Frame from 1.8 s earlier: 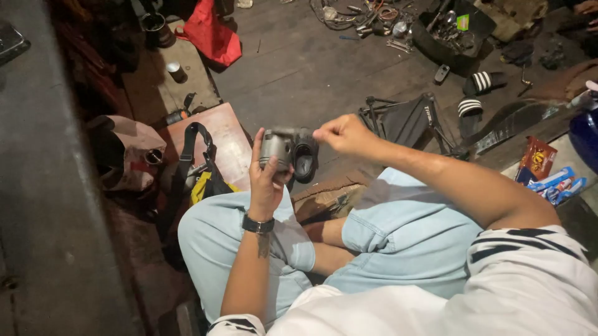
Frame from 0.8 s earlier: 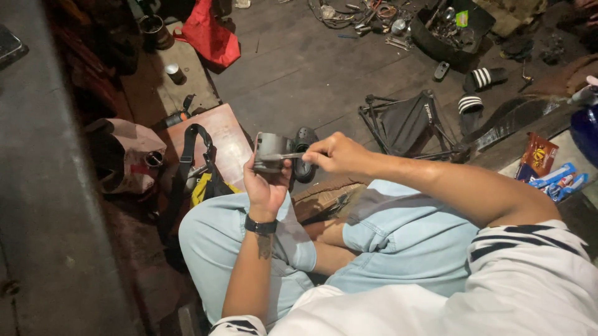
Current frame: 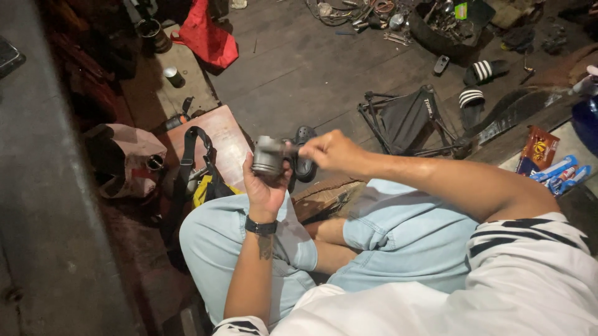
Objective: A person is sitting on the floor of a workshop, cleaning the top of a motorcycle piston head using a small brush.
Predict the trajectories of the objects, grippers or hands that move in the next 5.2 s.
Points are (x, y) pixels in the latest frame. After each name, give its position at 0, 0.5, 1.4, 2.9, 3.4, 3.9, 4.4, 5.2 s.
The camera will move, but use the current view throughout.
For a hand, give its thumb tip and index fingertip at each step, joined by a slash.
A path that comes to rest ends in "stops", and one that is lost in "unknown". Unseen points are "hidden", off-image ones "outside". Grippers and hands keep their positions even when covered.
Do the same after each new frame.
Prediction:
small dark brush: (285, 149) (290, 140) (283, 160) (291, 136) (288, 148) (287, 142) (282, 155) (288, 145)
left hand: (245, 151)/(269, 144) (253, 155)/(255, 136) (244, 152)/(250, 137) (265, 167)/(250, 133) (278, 163)/(249, 132) (281, 164)/(251, 132) (278, 163)/(253, 134) (264, 167)/(254, 138)
right hand: (305, 153)/(305, 160) (306, 140)/(309, 150) (302, 156)/(311, 167) (308, 139)/(320, 155) (302, 154)/(314, 158) (303, 147)/(313, 156) (296, 158)/(308, 163) (306, 148)/(315, 153)

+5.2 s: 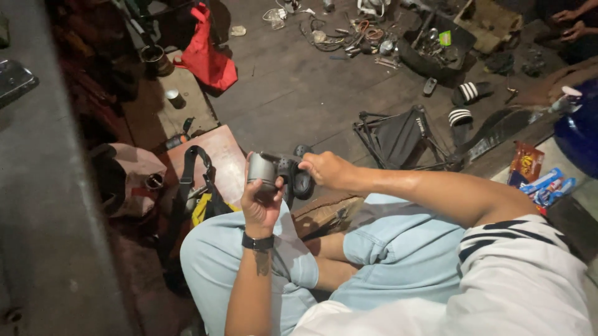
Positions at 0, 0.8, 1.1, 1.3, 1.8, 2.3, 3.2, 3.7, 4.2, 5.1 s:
small dark brush: (281, 161) (285, 147) (279, 170) (284, 166) (281, 162) (278, 162) (277, 173) (281, 163) stops
left hand: (258, 182)/(248, 155) (262, 187)/(246, 156) (264, 180)/(243, 157) (268, 183)/(248, 155) (267, 183)/(247, 156) (269, 178)/(244, 151) (280, 182)/(250, 152) (281, 186)/(254, 153) (267, 181)/(246, 153) (256, 176)/(249, 153)
right hand: (299, 163)/(308, 168) (303, 154)/(308, 162) (298, 172)/(306, 174) (301, 165)/(310, 173) (297, 163)/(301, 170) (294, 170)/(307, 170) (293, 175)/(307, 175) (300, 169)/(311, 169) (297, 164)/(308, 172) (295, 166)/(304, 174)

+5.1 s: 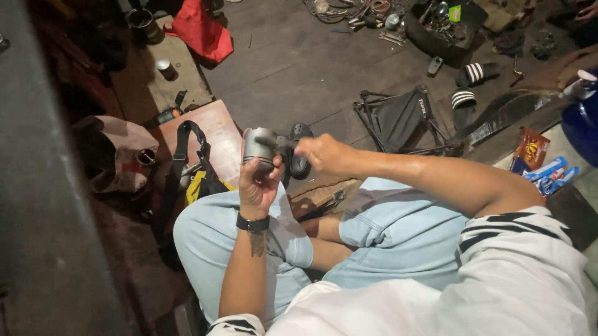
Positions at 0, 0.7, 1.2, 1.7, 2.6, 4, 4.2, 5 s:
silver metal piston: (260, 149) (258, 149) (265, 152) (261, 151) (266, 154) (274, 160) (276, 159) (268, 162)
small dark brush: (279, 143) (277, 148) (281, 137) (277, 150) (273, 156) (284, 157) (282, 161) (284, 142)
left hand: (255, 158)/(248, 132) (256, 158)/(256, 135) (255, 162)/(262, 140) (258, 154)/(251, 135) (262, 161)/(253, 139) (286, 171)/(260, 139) (287, 167)/(262, 138) (274, 168)/(254, 140)
right hand: (296, 148)/(305, 157) (300, 139)/(308, 148) (297, 147)/(308, 157) (294, 158)/(303, 162) (292, 160)/(302, 171) (299, 161)/(309, 166) (298, 162)/(312, 171) (300, 145)/(311, 154)

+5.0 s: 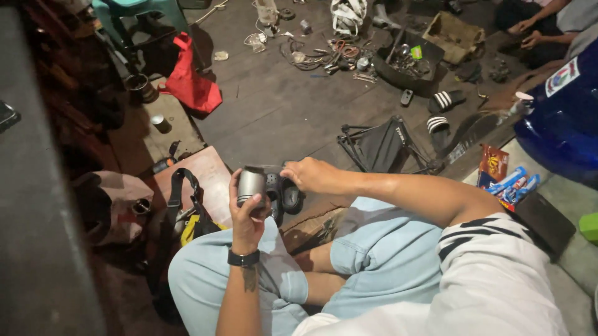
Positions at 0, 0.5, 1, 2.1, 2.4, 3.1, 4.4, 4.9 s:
silver metal piston: (251, 189) (250, 186) (243, 184) (249, 183) (244, 183) (243, 179) (244, 182) (253, 185)
small dark brush: (266, 169) (256, 184) (255, 185) (263, 168) (263, 168) (259, 182) (258, 182) (262, 189)
left hand: (257, 193)/(237, 169) (250, 189)/(234, 169) (242, 190)/(228, 167) (244, 188)/(234, 165) (235, 186)/(229, 166) (218, 181)/(242, 169) (249, 191)/(229, 165) (271, 197)/(236, 165)
right hand: (281, 170)/(293, 177) (270, 189)/(283, 193) (272, 189)/(284, 194) (276, 176)/(290, 182) (277, 176)/(289, 182) (275, 189)/(289, 194) (274, 186)/(288, 188) (281, 191)/(295, 191)

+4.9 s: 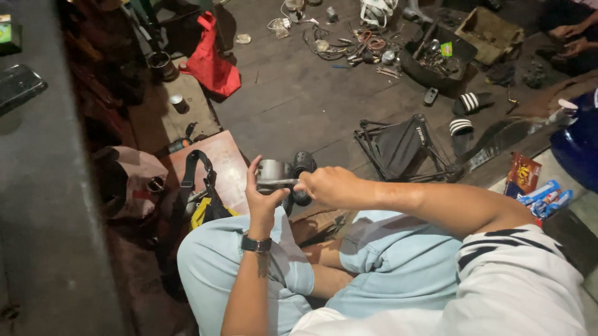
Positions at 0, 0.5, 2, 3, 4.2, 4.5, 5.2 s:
silver metal piston: (272, 176) (275, 178) (261, 174) stops
small dark brush: (281, 182) (283, 174) (276, 176) (277, 171) (283, 160) (285, 157) (276, 182)
left hand: (289, 190)/(257, 156) (293, 194)/(264, 156) (248, 180)/(260, 156) (251, 183)/(259, 158) (260, 190)/(256, 162) (257, 191)/(263, 166) (256, 180)/(262, 163)
right hand: (299, 186)/(313, 187) (300, 180)/(314, 183) (293, 184)/(302, 190) (295, 183)/(304, 182) (302, 170)/(314, 169) (301, 167)/(313, 167) (297, 189)/(305, 190)

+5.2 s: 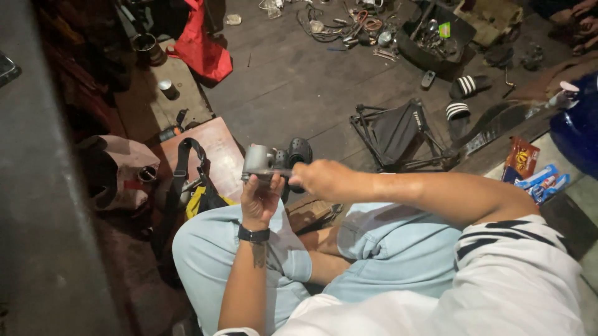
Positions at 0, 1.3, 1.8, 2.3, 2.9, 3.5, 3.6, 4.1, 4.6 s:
small dark brush: (272, 172) (285, 159) (276, 171) (286, 156) (285, 149) (283, 149) (278, 166) (283, 147) (278, 160)
left hand: (252, 171)/(258, 152) (290, 182)/(260, 148) (294, 182)/(257, 149) (292, 178)/(254, 146) (291, 178)/(255, 147) (281, 172)/(251, 144) (280, 172)/(250, 144) (271, 169)/(253, 143) (262, 176)/(256, 148)
right hand: (294, 179)/(302, 179) (295, 165)/(308, 167) (295, 175)/(304, 174) (304, 161)/(316, 165) (303, 157)/(315, 161) (298, 156)/(311, 161) (299, 166)/(307, 170) (300, 153)/(310, 157) (297, 160)/(306, 168)

